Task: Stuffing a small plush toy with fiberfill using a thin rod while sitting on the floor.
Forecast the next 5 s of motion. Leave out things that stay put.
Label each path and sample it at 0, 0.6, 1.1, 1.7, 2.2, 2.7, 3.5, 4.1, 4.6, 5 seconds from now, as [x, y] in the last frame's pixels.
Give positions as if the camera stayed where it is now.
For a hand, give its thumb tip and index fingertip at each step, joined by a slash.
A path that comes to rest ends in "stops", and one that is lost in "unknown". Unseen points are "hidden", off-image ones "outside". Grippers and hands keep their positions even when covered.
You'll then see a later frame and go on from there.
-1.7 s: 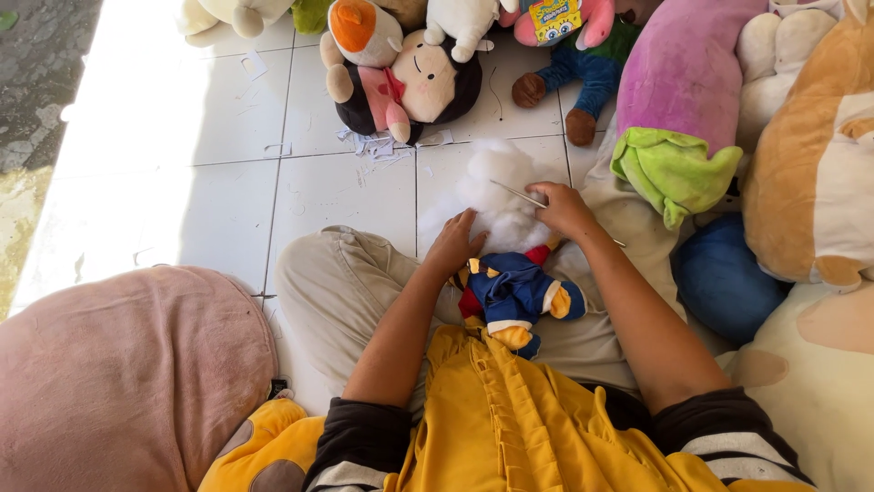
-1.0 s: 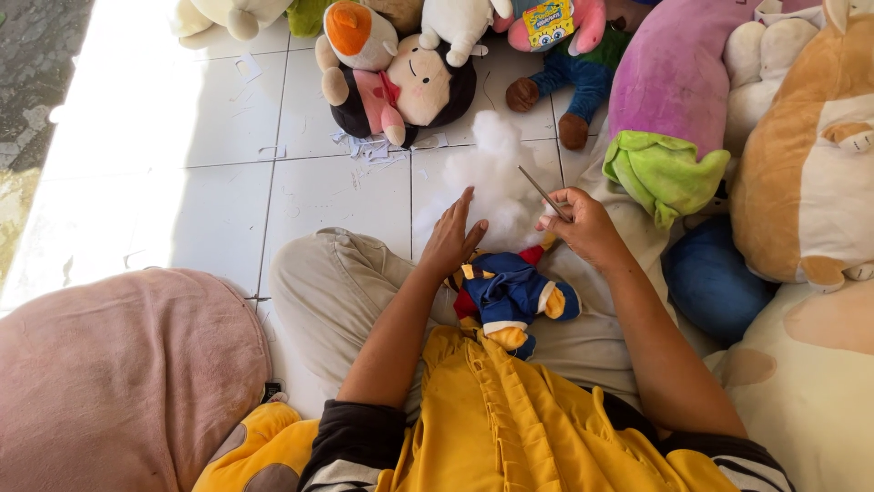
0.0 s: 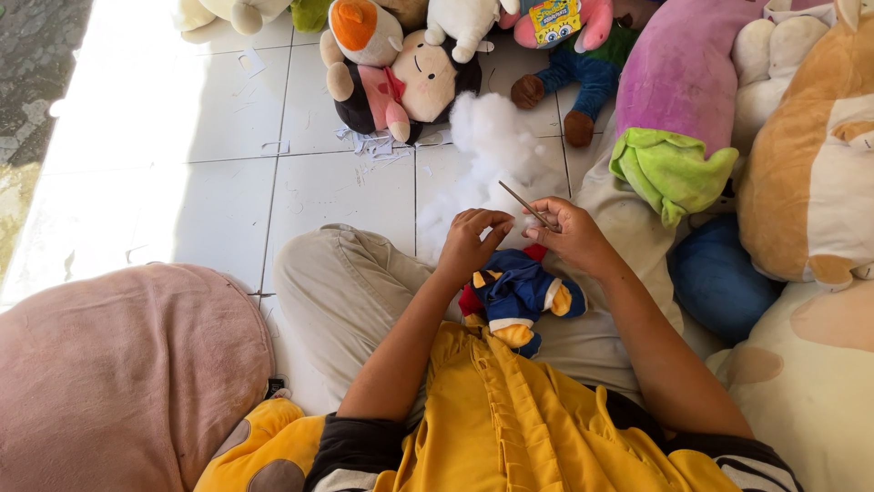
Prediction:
thin metal rod: [541, 219] [566, 216] [550, 246] [540, 259] [538, 263] [540, 277] [668, 244] [605, 245] [569, 256] [606, 248]
left hand: [511, 225]/[511, 219] [522, 245]/[509, 221] [509, 254]/[509, 260] [524, 274]/[507, 255] [499, 253]/[501, 263] [503, 250]/[503, 259] [499, 251]/[502, 258] [503, 250]/[507, 257] [513, 258]/[513, 257] [507, 254]/[509, 254]
right hand: [529, 228]/[523, 205] [548, 225]/[544, 216] [541, 252]/[531, 242] [532, 258]/[525, 248] [530, 265]/[526, 252] [527, 274]/[519, 273] [658, 247]/[624, 249] [594, 240]/[574, 252] [537, 252]/[531, 255] [588, 243]/[570, 250]

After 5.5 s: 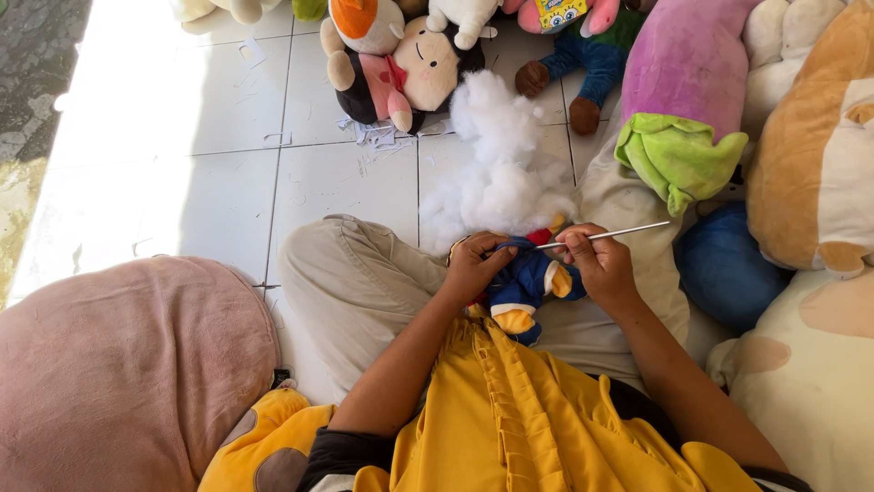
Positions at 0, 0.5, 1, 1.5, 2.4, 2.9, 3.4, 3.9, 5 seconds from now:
thin metal rod: [594, 238] [573, 254] [567, 261] [596, 266] [577, 259] [624, 223] [528, 219] [529, 211] [548, 260]
left hand: [515, 247]/[516, 246] [519, 252]/[520, 251] [519, 251]/[519, 251] [513, 247]/[514, 246] [517, 250]/[518, 249] [503, 236]/[507, 239] [485, 234]/[488, 224] [490, 231]/[492, 220] [509, 244]/[509, 248]
right hand: [571, 233]/[559, 240] [543, 255]/[540, 262] [534, 259]/[532, 264] [574, 258]/[558, 264] [547, 255]/[541, 268] [595, 208]/[580, 234] [505, 225]/[499, 201] [514, 216]/[509, 211] [533, 262]/[519, 233]

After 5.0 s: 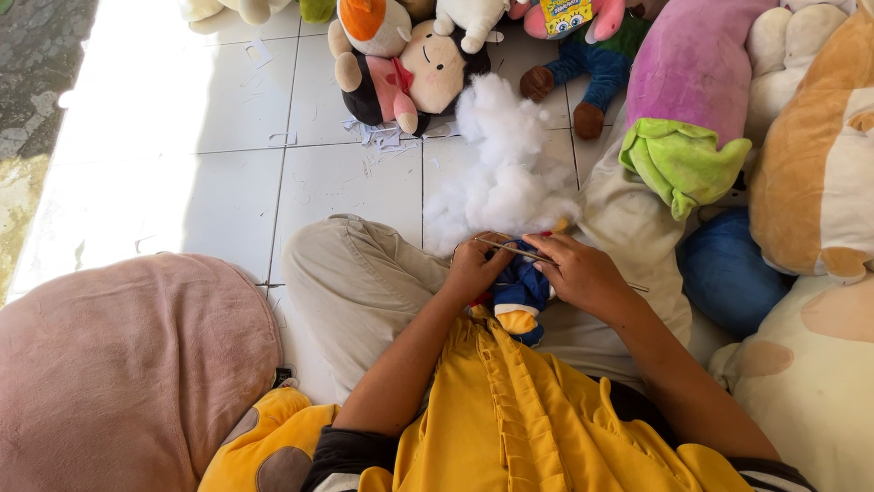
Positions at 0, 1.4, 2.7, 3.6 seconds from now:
thin metal rod: [553, 261] [651, 248] [574, 267] [578, 264]
right hand: [538, 263]/[524, 234] [638, 253]/[598, 253] [540, 263]/[536, 259] [539, 262]/[532, 254]

